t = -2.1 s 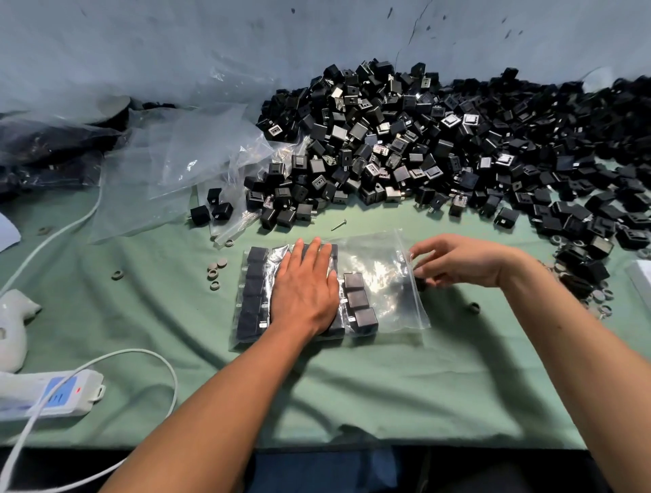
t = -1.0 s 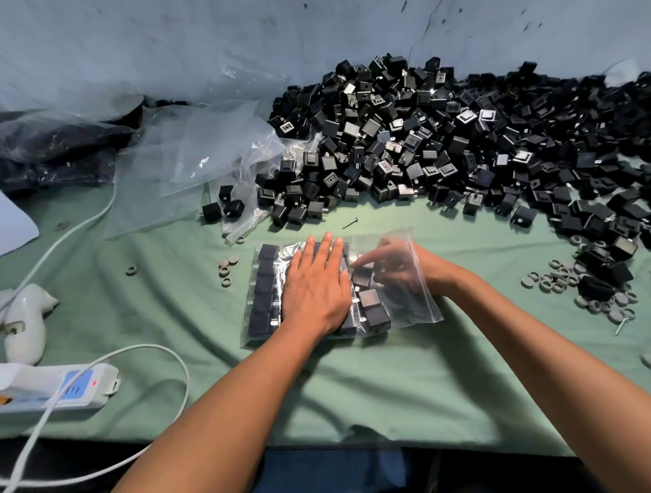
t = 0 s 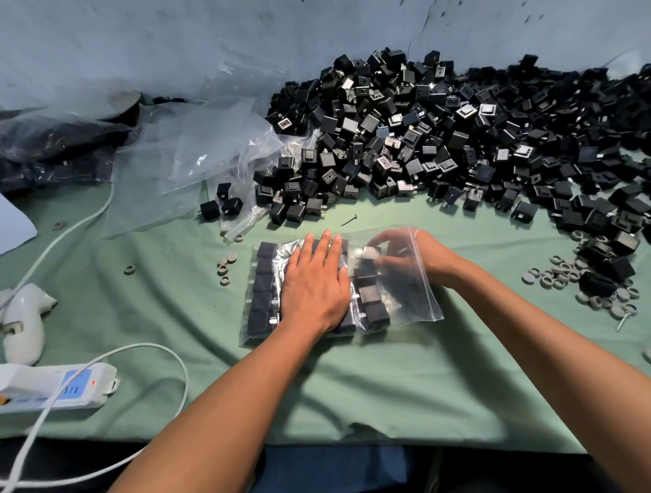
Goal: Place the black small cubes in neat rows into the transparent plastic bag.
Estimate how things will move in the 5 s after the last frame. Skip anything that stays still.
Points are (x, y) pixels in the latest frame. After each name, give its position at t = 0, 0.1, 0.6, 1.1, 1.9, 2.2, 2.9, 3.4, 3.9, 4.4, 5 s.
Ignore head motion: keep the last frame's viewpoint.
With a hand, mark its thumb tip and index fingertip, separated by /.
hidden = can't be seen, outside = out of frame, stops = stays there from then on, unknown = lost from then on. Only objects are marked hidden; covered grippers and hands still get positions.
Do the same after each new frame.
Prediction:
small black cube: (473, 199) (473, 199) (473, 199) (473, 199) (474, 204) (420, 266) (400, 254) (396, 248) (392, 248) (384, 245) (380, 248)
left hand: (343, 264)/(335, 231) (343, 263)/(335, 231) (343, 264)/(334, 232) (343, 263)/(335, 231) (344, 264)/(336, 232) (344, 264)/(336, 231) (344, 264)/(336, 232) (346, 266)/(345, 233) (363, 261)/(360, 255) (365, 236)/(362, 238) (386, 226)/(379, 231)
right hand: (375, 261)/(370, 250) (370, 257)/(365, 248) (360, 281)/(358, 256) (361, 259)/(355, 247) (444, 227)/(456, 213) (415, 272)/(404, 260) (397, 263)/(393, 256) (390, 255)/(398, 244) (389, 252)/(395, 242) (389, 246)/(390, 230) (388, 248)/(389, 241)

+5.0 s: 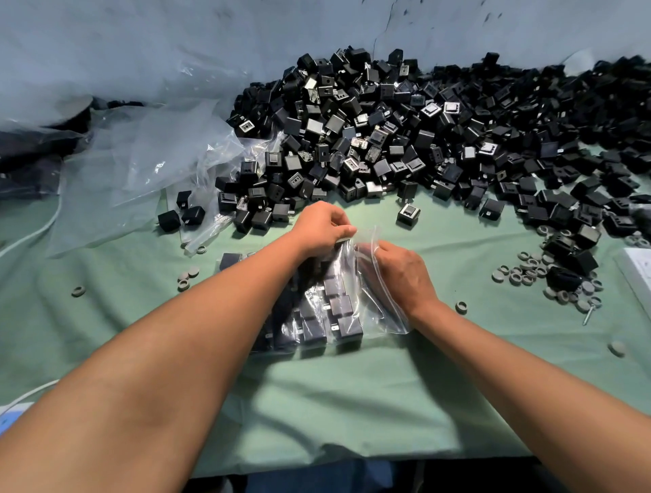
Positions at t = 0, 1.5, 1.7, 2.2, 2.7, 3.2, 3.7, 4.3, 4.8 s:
small black cube: (348, 254) (326, 252) (324, 254) (324, 254) (324, 254) (324, 254) (324, 254) hidden hidden
small black cube: (408, 215) (408, 215) (408, 215) (408, 215) (408, 215) (408, 215) (408, 215) (413, 235) (383, 259)
left hand: (355, 230)/(349, 235) (277, 250)/(275, 252) (302, 245)/(298, 245) (290, 248)/(285, 237) (264, 265)/(260, 250) (275, 259)/(260, 248) (326, 268)/(310, 236) (334, 273)/(314, 237) (333, 274)/(314, 238)
right hand: (357, 253)/(359, 246) (361, 261)/(341, 247) (358, 257)/(353, 254) (357, 265)/(363, 271) (386, 250)/(382, 266) (362, 293)/(362, 298) (363, 286)/(353, 287) (410, 242)/(404, 237) (391, 246)/(364, 252)

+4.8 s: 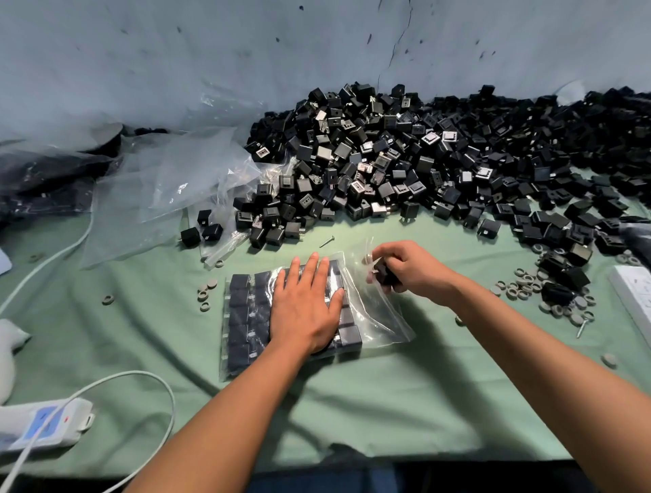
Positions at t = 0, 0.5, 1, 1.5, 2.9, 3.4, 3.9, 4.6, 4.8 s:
small black cube: (386, 272) (377, 307) (373, 331) stops
small black cube: (488, 229) (488, 229) (488, 229) (488, 229) (488, 229) (478, 226) (436, 243) (385, 292) (385, 296)
left hand: (341, 287)/(323, 254) (339, 287)/(323, 254) (340, 287)/(323, 255) (338, 287)/(322, 255) (340, 287)/(322, 255) (340, 288)/(323, 254) (340, 287)/(323, 254) (336, 281)/(319, 252) (310, 261)/(300, 241)
right hand: (393, 262)/(369, 267) (363, 303)/(367, 303) (372, 317)/(376, 321) (374, 321)/(365, 320) (380, 297)/(399, 332) (458, 223)/(468, 225) (426, 251)/(423, 232) (395, 300)/(389, 288) (392, 304)/(384, 288)

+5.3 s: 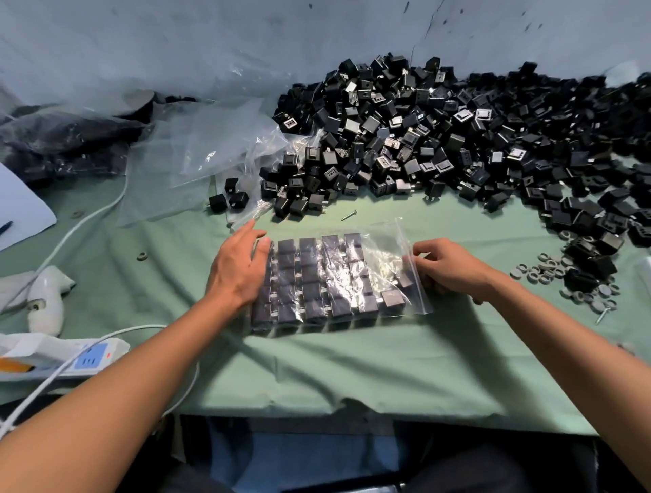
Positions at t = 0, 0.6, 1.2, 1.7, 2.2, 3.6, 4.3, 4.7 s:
small black cube: (405, 276) (390, 281) (384, 284) stops
small black cube: (434, 190) (434, 190) (434, 190) (434, 190) (434, 190) (431, 196) (405, 267) (391, 266)
left hand: (266, 239)/(265, 234) (266, 245)/(268, 244) (279, 254)/(269, 245) (280, 254)/(268, 244) (315, 251)/(300, 231) (367, 266)/(354, 231) (361, 267)/(355, 232) (361, 267)/(354, 232)
right hand: (403, 256)/(408, 270) (385, 282)/(390, 278) (376, 281)/(384, 279) (403, 298)/(398, 277) (396, 306)/(396, 282) (426, 205)/(431, 194) (406, 267)/(404, 261) (388, 263)/(389, 261)

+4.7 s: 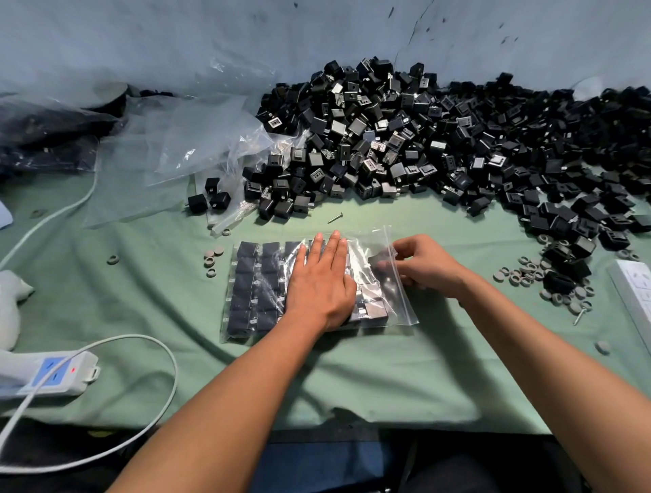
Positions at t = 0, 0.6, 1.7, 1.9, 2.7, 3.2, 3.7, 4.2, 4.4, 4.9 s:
small black cube: (451, 196) (451, 196) (452, 199) (447, 202) (415, 228) (382, 250) (368, 255) (367, 258) stops
small black cube: (477, 205) (477, 205) (477, 205) (477, 205) (477, 205) (477, 205) (477, 205) (477, 205) (477, 205) (469, 220)
left hand: (349, 271)/(341, 235) (348, 270)/(342, 235) (361, 268)/(349, 232) (361, 268)/(350, 231) (361, 269)/(350, 232) (360, 269)/(350, 232) (360, 268)/(350, 233) (361, 268)/(357, 234) (361, 269)/(359, 234) (361, 268)/(363, 236)
right hand: (375, 267)/(376, 265) (368, 271)/(368, 271) (447, 213)/(443, 198) (440, 212)/(444, 205) (402, 237)/(401, 229) (381, 264)/(377, 252) (375, 258)/(375, 242) (377, 256)/(370, 246) (378, 257)/(374, 255) (447, 225)/(451, 216)

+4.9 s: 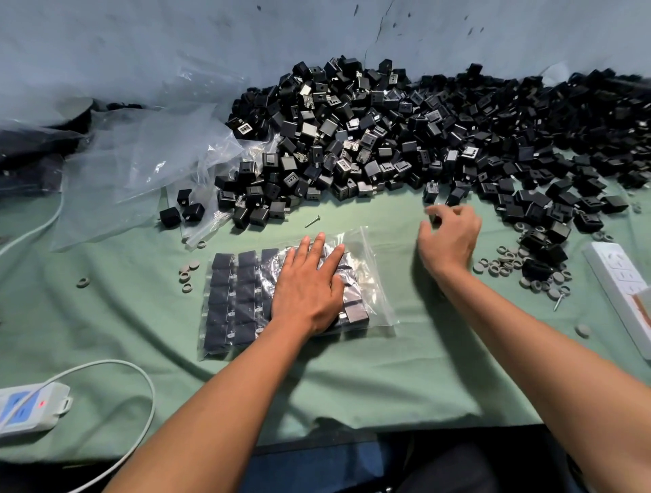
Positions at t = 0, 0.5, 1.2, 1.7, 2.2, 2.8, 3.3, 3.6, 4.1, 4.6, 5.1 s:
small black cube: (436, 217) (392, 237) (369, 243) (351, 244) (342, 244) stops
left hand: (339, 272)/(340, 238) (340, 272)/(326, 233) (342, 274)/(336, 245) (341, 271)/(334, 244) (335, 263)/(326, 248) (235, 247)/(231, 254) (317, 243)/(312, 236) (339, 250)/(337, 238) (342, 250)/(331, 237) (329, 254)/(314, 227) (287, 252)/(269, 260)
right hand: (424, 220)/(427, 211) (379, 247)/(386, 230) (357, 256)/(362, 243) (350, 250)/(352, 239) (351, 251)/(356, 249) (352, 250)/(348, 236) (347, 255)/(344, 239) (349, 255)/(343, 240) (348, 249)/(347, 247) (355, 247)/(352, 240) (352, 248)/(349, 240)

